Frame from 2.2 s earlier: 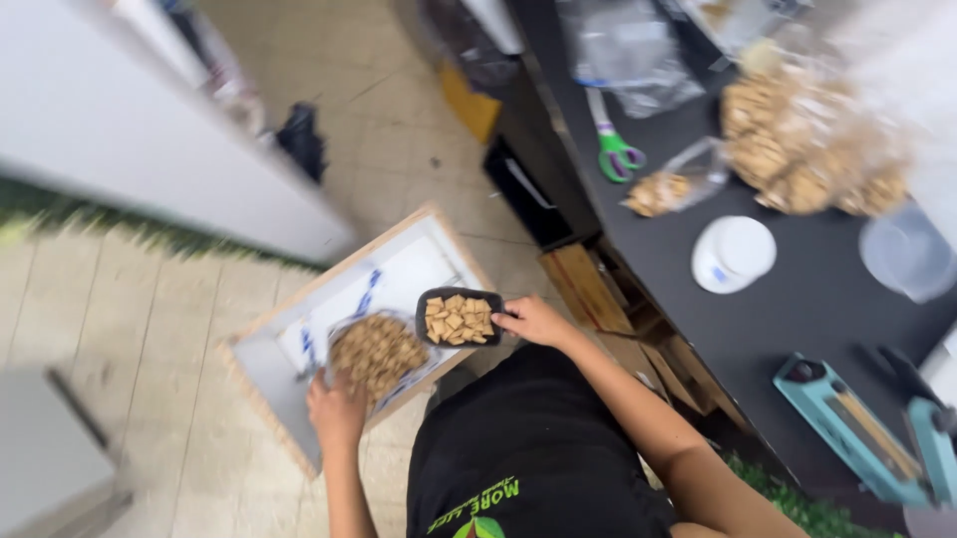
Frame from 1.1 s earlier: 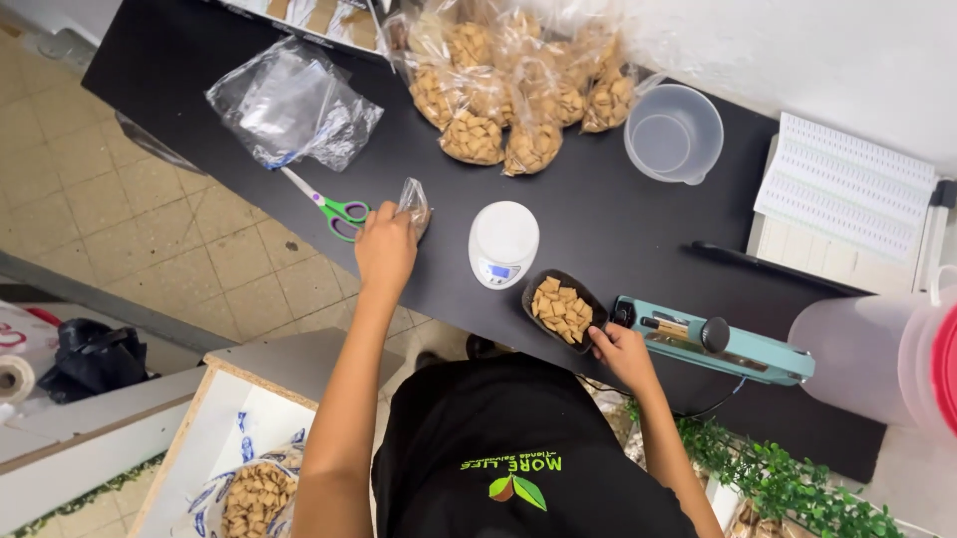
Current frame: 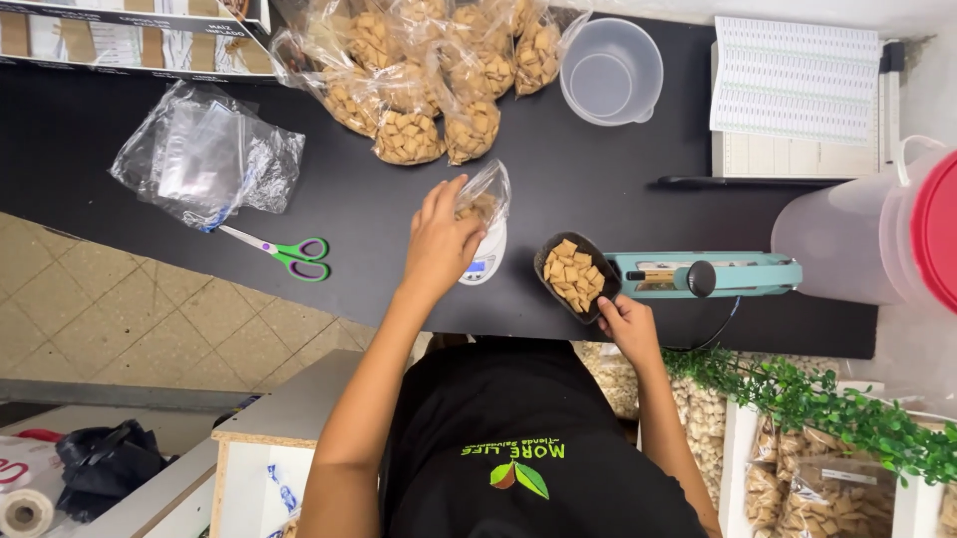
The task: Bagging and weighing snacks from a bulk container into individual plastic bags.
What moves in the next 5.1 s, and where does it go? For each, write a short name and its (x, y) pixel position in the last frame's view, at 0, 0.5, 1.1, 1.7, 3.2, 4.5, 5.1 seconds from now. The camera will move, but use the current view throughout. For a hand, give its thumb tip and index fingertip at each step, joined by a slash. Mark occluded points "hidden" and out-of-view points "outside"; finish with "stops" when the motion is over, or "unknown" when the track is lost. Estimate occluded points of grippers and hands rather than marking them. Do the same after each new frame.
black plastic scoop: (577, 276) (574, 273) (574, 274) (549, 239) (525, 240) stops
small clear bag of snacks: (481, 202) (481, 226) (485, 218) (486, 210) (477, 212) stops
left hand: (481, 236)/(480, 232) (452, 248)/(455, 229) (465, 266)/(455, 244) (473, 229)/(478, 217) (464, 247)/(470, 206) (454, 249)/(466, 212) (458, 254)/(468, 214)
right hand: (601, 298)/(601, 325) (599, 293)/(599, 320) (599, 297)/(599, 325) (581, 271)/(588, 294) (567, 280)/(578, 266) stops

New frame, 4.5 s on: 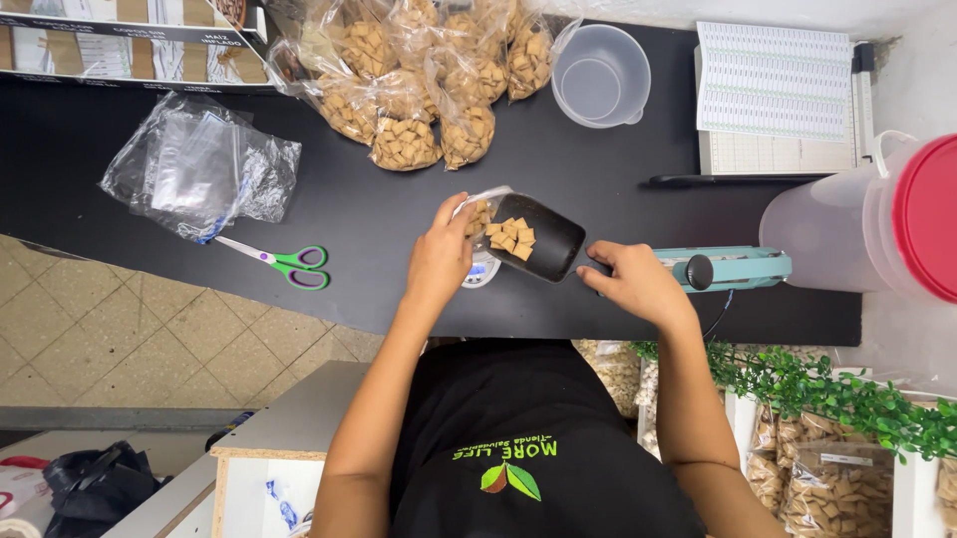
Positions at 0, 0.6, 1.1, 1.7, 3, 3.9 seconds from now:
black plastic scoop: (535, 238) (530, 234) (555, 231) (575, 233) (531, 222) (492, 133)
left hand: (461, 246)/(472, 209) (466, 250)/(474, 211) (463, 254)/(470, 219) (484, 236)/(479, 222) (459, 219)/(458, 190) (456, 224)/(453, 189)
right hand: (584, 274)/(588, 264) (581, 273)/(584, 259) (594, 278)/(595, 272) (600, 286)/(604, 278) (584, 252)/(592, 228) (500, 206)/(516, 203)

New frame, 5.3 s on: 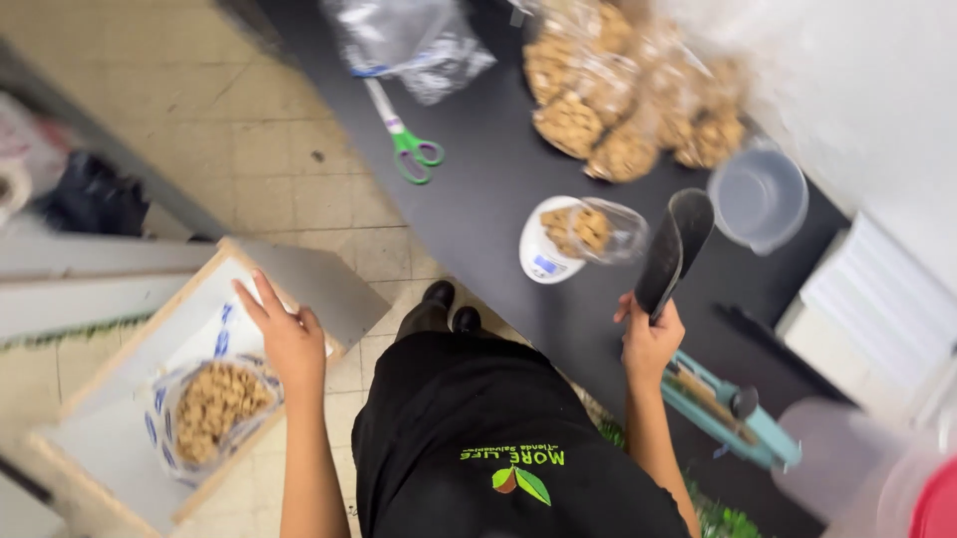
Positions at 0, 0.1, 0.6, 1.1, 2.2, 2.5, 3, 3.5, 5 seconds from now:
black plastic scoop: (673, 254) (631, 245) (432, 258) (258, 366) (219, 387) (232, 375) (257, 357) (266, 366) (257, 382)
blue-printed bulk bag of snacks: (217, 411) (217, 411) (217, 411) (217, 411) (181, 426) (183, 429) (194, 426) (168, 440) (190, 428)
left hand: (303, 314)/(256, 271) (304, 370)/(277, 348) (311, 457)/(274, 452) (200, 500)/(185, 502) (193, 467)/(151, 441) (201, 439)/(177, 411) (206, 419)/(189, 393) (177, 461)/(152, 434) (179, 491)/(148, 461)
right hand: (639, 289)/(623, 302) (603, 287)/(594, 302) (448, 303)/(456, 313) (282, 366)/(301, 342) (250, 382)/(257, 373) (237, 372)/(259, 357) (265, 364)/(289, 356) (275, 352)/(290, 344) (272, 359)/(291, 349)

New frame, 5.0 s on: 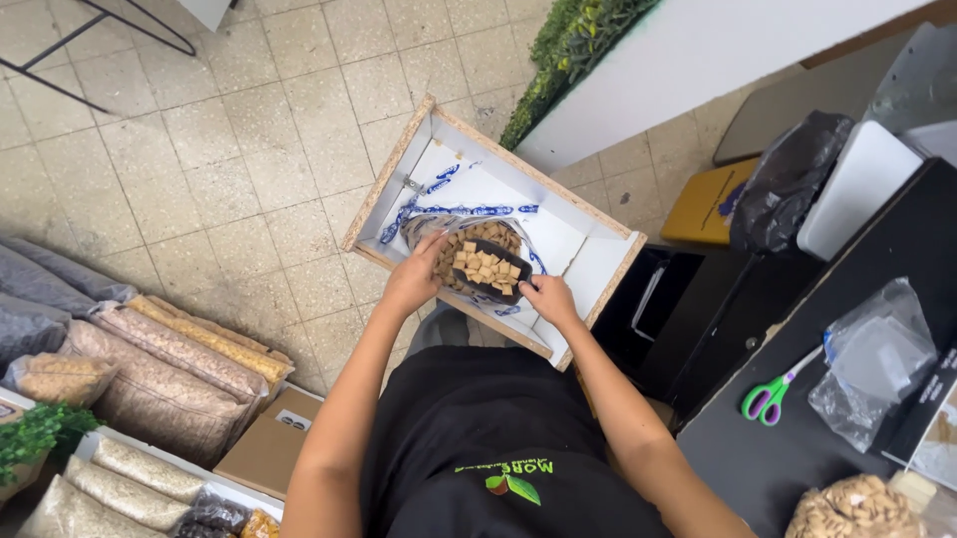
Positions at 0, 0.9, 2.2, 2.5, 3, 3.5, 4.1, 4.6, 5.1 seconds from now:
black plastic scoop: (490, 271) (502, 275) outside outside outside outside outside outside outside
blue-printed bulk bag of snacks: (471, 254) (472, 248) (512, 248) stops
left hand: (431, 281)/(448, 238) (444, 280)/(457, 256) (673, 391)/(686, 387) outside outside outside outside (815, 537)/outside (775, 476)/(796, 473)
right hand: (520, 283)/(532, 298) (528, 292)/(537, 308) outside outside outside outside outside outside outside

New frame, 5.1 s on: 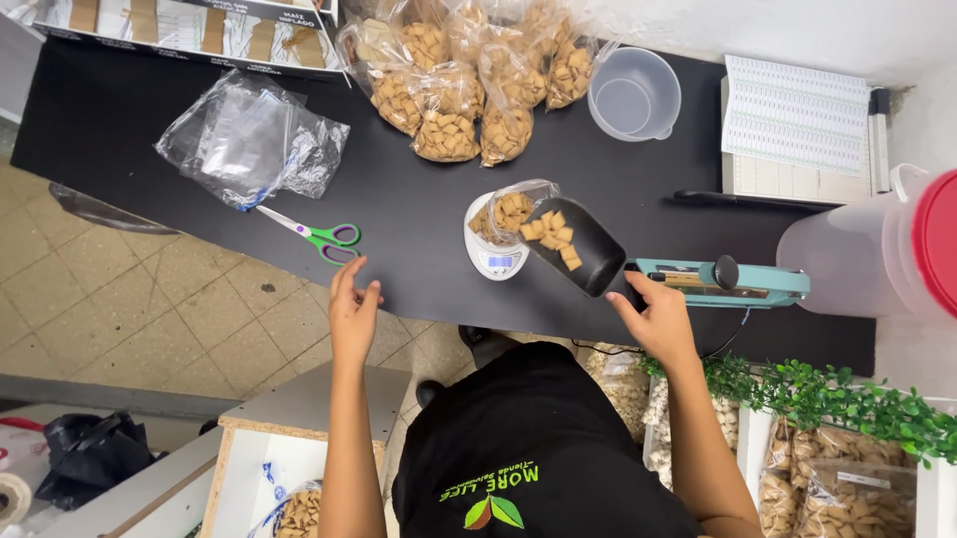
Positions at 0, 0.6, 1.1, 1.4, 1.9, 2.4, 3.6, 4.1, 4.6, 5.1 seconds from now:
black plastic scoop: (574, 245) (573, 238) (577, 237) (592, 232) (592, 230) (616, 198) (616, 177) (563, 192) (535, 200) (532, 201)
small clear bag of snacks: (507, 214) (507, 214) (507, 214) (507, 214) (507, 214) (524, 210) (555, 118) stops
empty clear plastic bag: (244, 138) (244, 138) (244, 138) (244, 138) (244, 138) (244, 138) (244, 138) (244, 138) (294, 165) (282, 152)
left hand: (372, 285)/(364, 260) (370, 304)/(362, 281) (371, 305)/(363, 281) (370, 309)/(362, 285) (372, 311)/(364, 287) (516, 263)/(524, 212) (533, 108)/(539, 104) (340, 197)/(294, 168) (344, 202)/(307, 188) (300, 206)/(302, 189)
right hand: (611, 294)/(619, 277) (609, 287)/(619, 273) (604, 288)/(618, 273) (606, 291)/(617, 278) (604, 290)/(615, 280) (621, 258)/(624, 255) (628, 229)/(634, 234) (587, 238)/(595, 239) (563, 243)/(573, 244) (563, 243)/(569, 245)

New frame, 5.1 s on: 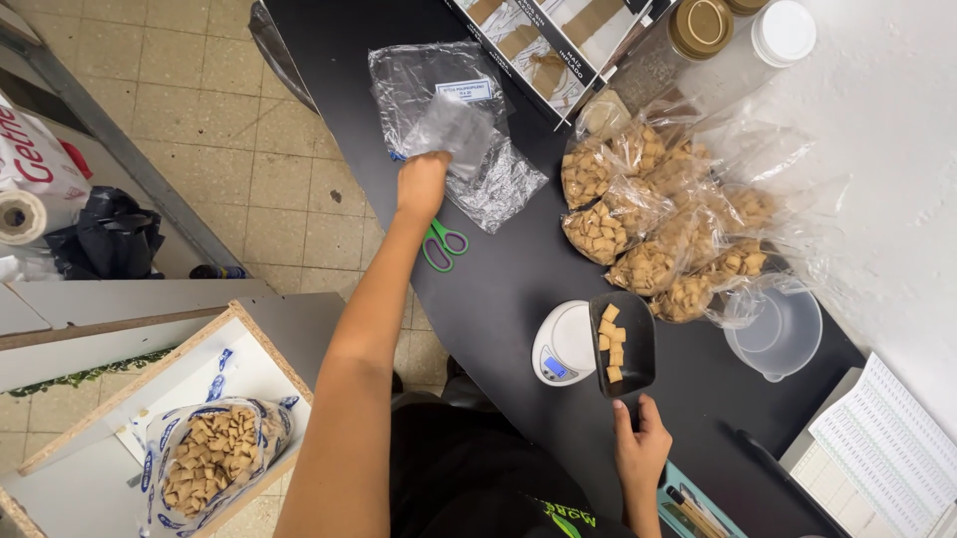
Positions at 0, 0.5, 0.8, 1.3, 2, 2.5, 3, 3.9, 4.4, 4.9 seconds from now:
black plastic scoop: (622, 345) (620, 345) (618, 345) (603, 331) (500, 244) hidden hidden hidden hidden hidden
empty clear plastic bag: (453, 131) (460, 145) (461, 151) (444, 141) (208, 535) outside outside (224, 507) outside outside
left hand: (429, 182)/(442, 170) (449, 140)/(457, 144) (460, 134)/(453, 136) (396, 93)/(401, 98) outside/(198, 529) outside outside outside outside outside
right hand: (620, 404)/(623, 407) (619, 406)/(625, 408) (619, 406)/(624, 407) (605, 391)/(611, 390) (500, 276)/(520, 270) unknown

